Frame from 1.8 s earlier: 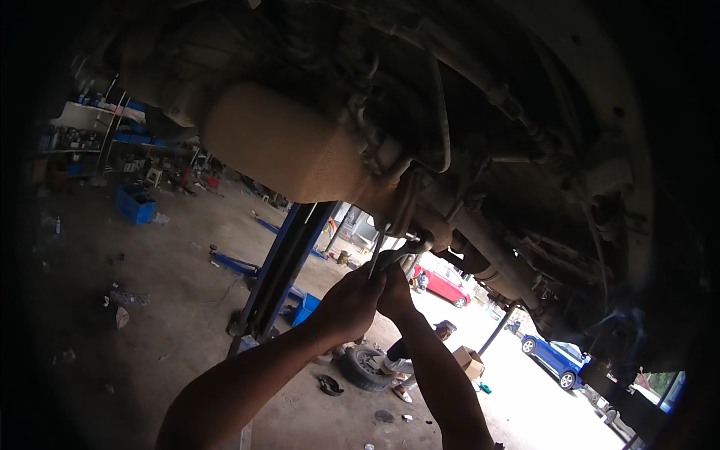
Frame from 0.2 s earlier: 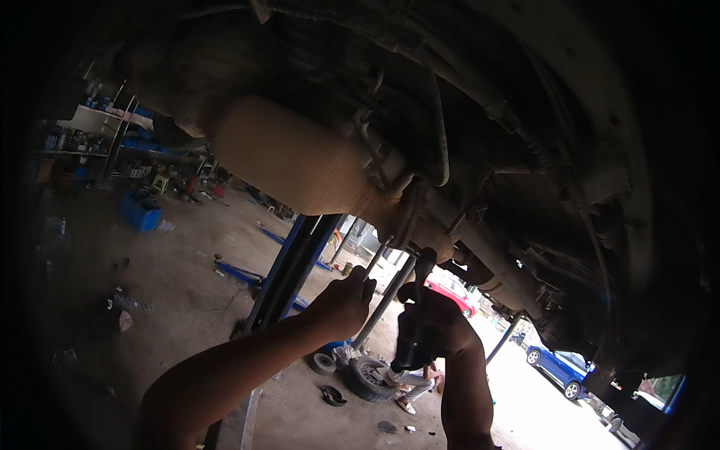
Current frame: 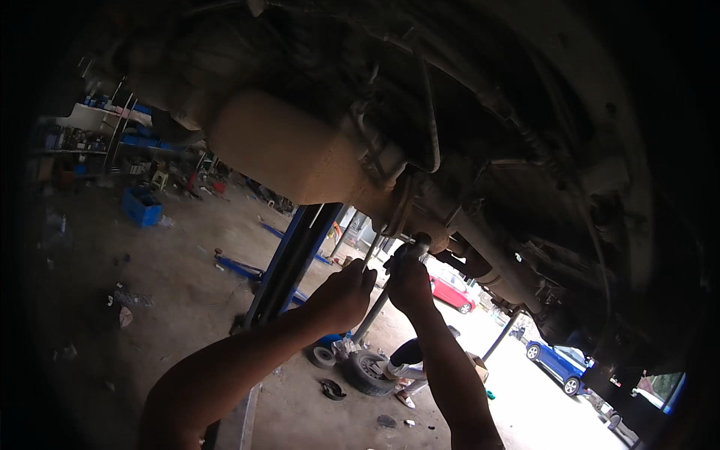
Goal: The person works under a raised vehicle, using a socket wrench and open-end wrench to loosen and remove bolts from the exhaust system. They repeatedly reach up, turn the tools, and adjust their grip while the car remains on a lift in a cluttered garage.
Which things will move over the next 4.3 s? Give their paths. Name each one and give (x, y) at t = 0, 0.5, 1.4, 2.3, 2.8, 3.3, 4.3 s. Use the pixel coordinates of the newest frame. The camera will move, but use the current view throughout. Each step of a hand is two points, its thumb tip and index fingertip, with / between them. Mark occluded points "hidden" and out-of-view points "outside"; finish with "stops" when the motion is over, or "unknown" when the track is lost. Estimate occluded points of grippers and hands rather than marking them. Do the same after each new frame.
ratchet socket wrench: (412, 256) (401, 277) (410, 255) (405, 283) (401, 277) (407, 276) (408, 275)
left hand: (371, 281)/(361, 275) (359, 279)/(351, 276) (372, 275)/(360, 276) (361, 267)/(353, 265) (365, 243)/(366, 217) (367, 250)/(371, 221) (362, 236)/(365, 221)
right hand: (387, 277)/(388, 270) (377, 291)/(369, 281) (387, 277)/(388, 267) (389, 291)/(378, 280) (388, 288)/(376, 282) (403, 279)/(390, 278) (408, 259)/(390, 262)

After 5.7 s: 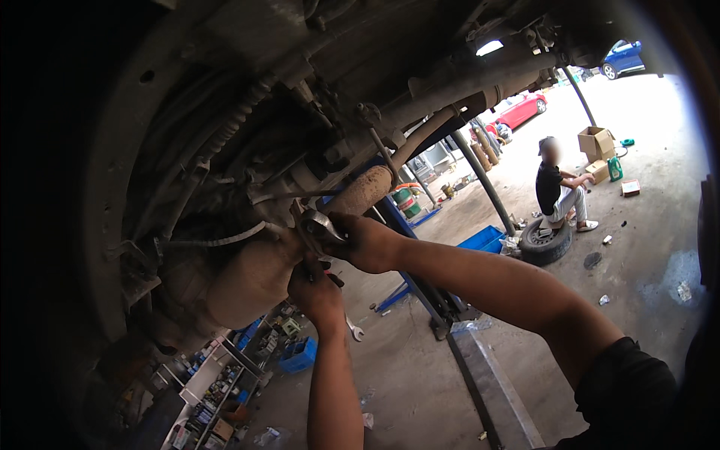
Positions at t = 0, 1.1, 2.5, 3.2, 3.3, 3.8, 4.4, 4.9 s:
ratchet socket wrench: (335, 234) (328, 228) (342, 242) (335, 239) (337, 238) (350, 235) (443, 401) (469, 419)
open-end wrench: (341, 309) (340, 316) (341, 317) (328, 324) (327, 329) (376, 380) outside outside
left hand: (308, 252)/(319, 261) (303, 256)/(315, 262) (306, 258)/(315, 256) (295, 267)/(297, 267) (292, 276)/(298, 276) (343, 342)/(357, 341) (404, 421)/(416, 420) (438, 439)/(449, 442)
right hand: (323, 243)/(326, 225) (325, 243)/(330, 231) (329, 249)/(335, 242) (328, 258)/(328, 240) (327, 257)/(328, 239) (329, 254)/(328, 254) (430, 420)/(437, 414) (453, 437)/(459, 438)

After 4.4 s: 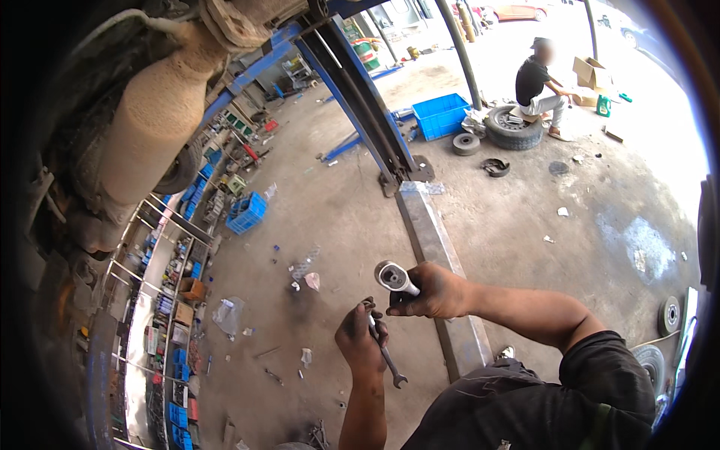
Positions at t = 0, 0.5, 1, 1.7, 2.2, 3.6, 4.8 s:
ratchet socket wrench: (411, 289) (436, 313) (448, 329) (461, 339) (478, 334) (482, 326) (489, 357)
open-end wrench: (385, 352) (412, 377) (431, 382) (448, 376) (448, 382) hidden (449, 403)
rusty bolt: hidden (410, 335) (433, 347) (444, 351) (451, 354) (463, 342) hidden
left hand: (359, 307)/(372, 305) (398, 332)/(409, 335) (427, 347)/(436, 353) (447, 349)/(455, 356) (443, 353)/(454, 359) (452, 345)/(448, 343) (459, 351)/(458, 359)
right hand: (393, 315)/(401, 306) (417, 335)/(424, 336) (439, 347)/(447, 339) (456, 349)/(459, 340) (480, 345)/(460, 344) (478, 345)/(482, 335) (484, 367)/(487, 351)

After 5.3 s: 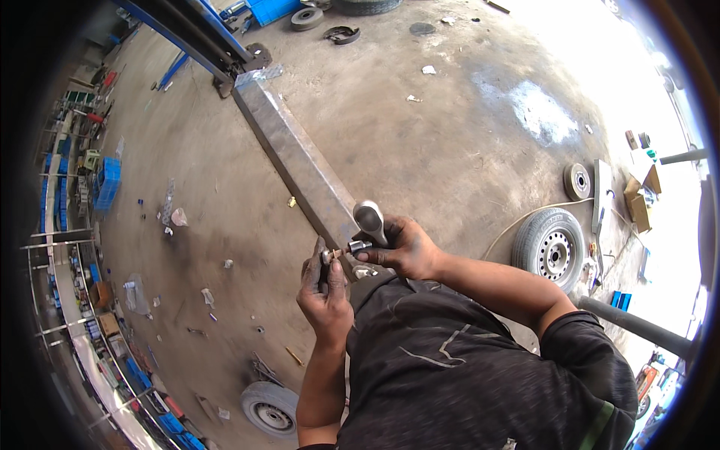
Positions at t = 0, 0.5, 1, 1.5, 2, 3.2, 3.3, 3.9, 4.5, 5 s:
ratchet socket wrench: (378, 233) (431, 212) (437, 217) (410, 212) (430, 196) (439, 211) (436, 211) (431, 218) (431, 223) (429, 228)
open-end wrench: (326, 276) (364, 277) (405, 277) (403, 273) (400, 266) (400, 266) (402, 263) (416, 260) stops
chrome socket: (359, 245) (416, 223) (425, 228) (423, 218) (422, 209) (438, 227) (436, 230) (435, 237) (431, 233) hidden
rusty bolt: (335, 254) (388, 227) (389, 245) hidden hidden hidden hidden hidden (406, 229) (404, 231)
left hand: (334, 262)/(324, 243) (380, 228)/(378, 222) (415, 234)/(406, 230) (385, 223)/(397, 224) (388, 217)/(400, 219) (390, 213)/(384, 221) (387, 212)/(382, 223) (408, 224)/(398, 214) (396, 213)/(392, 210) (395, 213)/(395, 207)
right hand: (361, 260)/(358, 243) (419, 234)/(412, 224) (432, 241)/(426, 222) (435, 233)/(422, 209) (429, 207)/(419, 204) (426, 237)/(425, 221) (425, 239)/(426, 225) (428, 248)/(423, 221) (426, 248)/(423, 220) (422, 245)/(422, 226)

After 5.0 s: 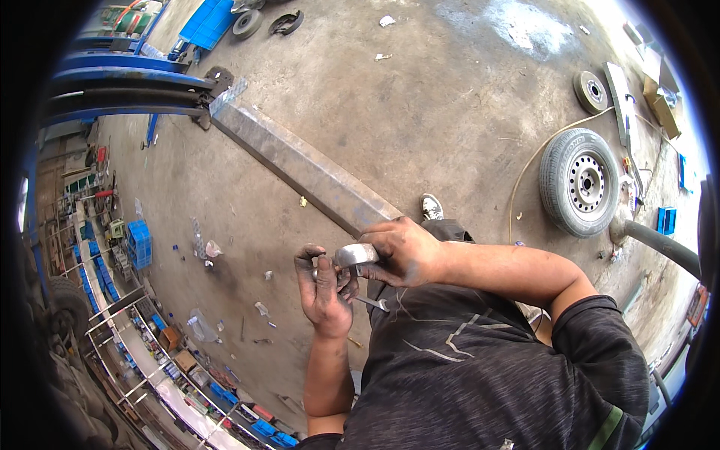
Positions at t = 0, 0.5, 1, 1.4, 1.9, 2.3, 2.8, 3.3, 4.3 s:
ratchet socket wrench: (369, 254) (365, 248) (365, 245) (388, 227) (430, 210) hidden hidden hidden (429, 346)
open-end wrench: (359, 297) (359, 297) (359, 293) (338, 287) (364, 231) hidden hidden hidden hidden
rusty bolt: (338, 270) (339, 270) (339, 271) (351, 246) (397, 215) (473, 259) (642, 378) hidden hidden
small rusty nut: hidden hidden hidden (356, 245) (430, 283) (524, 330) (645, 382) hidden hidden
left hand: (318, 259)/(321, 248) (324, 261)/(324, 251) (314, 262)/(324, 248) (317, 261)/(326, 248) (387, 221)/(385, 214) (394, 214)/(399, 209) (644, 380)/(661, 363) unknown
right hand: (361, 278)/(361, 254) (355, 275)/(365, 255) (350, 275)/(367, 258) (366, 243)/(370, 246) (409, 215)/(411, 231) (415, 229)/(406, 232) (391, 308)/(398, 309) (445, 339)/(445, 344) (425, 333)/(422, 342)

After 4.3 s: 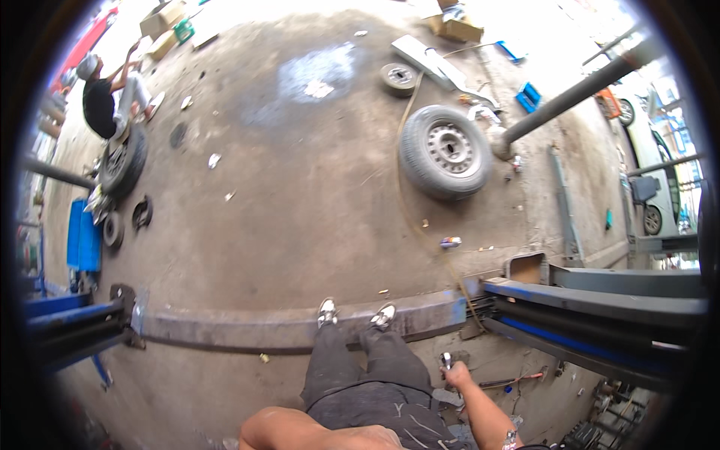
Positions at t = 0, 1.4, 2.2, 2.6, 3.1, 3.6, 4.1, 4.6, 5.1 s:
ratchet socket wrench: (452, 373) (413, 287) hidden hidden (307, 321) (271, 380) (202, 427) outside outside
open-end wrench: hidden hidden hidden hidden hidden hidden (274, 440) outside outside
left hand: outside (294, 384)/(294, 385) (330, 333)/(329, 334) (310, 344)/(308, 344) (317, 349)/(311, 349) (289, 374)/(293, 378) (245, 442)/(247, 441) outside outside
right hand: (440, 370)/(445, 376) (398, 296)/(401, 289) (303, 227)/(310, 226) (303, 270)/(309, 266) (315, 327)/(321, 327) (278, 384)/(287, 382) (205, 436)/(215, 431) outside outside

